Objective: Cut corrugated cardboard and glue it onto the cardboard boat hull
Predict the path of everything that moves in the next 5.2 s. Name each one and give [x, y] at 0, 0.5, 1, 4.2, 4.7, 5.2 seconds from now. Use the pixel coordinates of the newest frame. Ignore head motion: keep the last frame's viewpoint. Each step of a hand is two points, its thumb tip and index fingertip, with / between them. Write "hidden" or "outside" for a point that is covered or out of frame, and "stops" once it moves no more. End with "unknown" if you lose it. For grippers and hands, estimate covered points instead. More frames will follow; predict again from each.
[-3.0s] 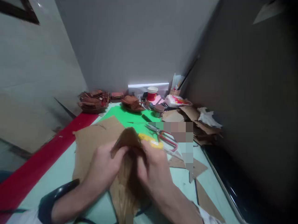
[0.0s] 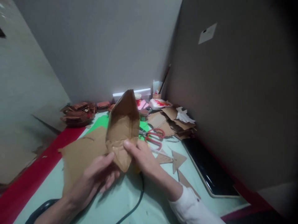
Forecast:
cardboard boat hull: [123, 131] [96, 124] [87, 140] [101, 153] stops
cardboard piece with red swirl logo: hidden hidden hidden [174, 110] [159, 131] [133, 173]
left hand: [117, 154]/[119, 170] [110, 152]/[106, 176] [103, 154]/[94, 177] unknown
right hand: [124, 141]/[125, 155] [115, 153]/[121, 164] [112, 167]/[122, 178] [180, 117]/[184, 113] [177, 127]/[174, 135] [140, 166]/[140, 160]

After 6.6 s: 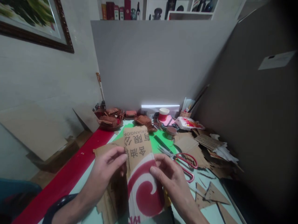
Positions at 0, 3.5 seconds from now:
cardboard piece with red swirl logo: [142, 174] [240, 152]
left hand: [127, 155]/[128, 153] [170, 176]/[167, 183]
right hand: [150, 165]/[151, 161] outside/[183, 220]

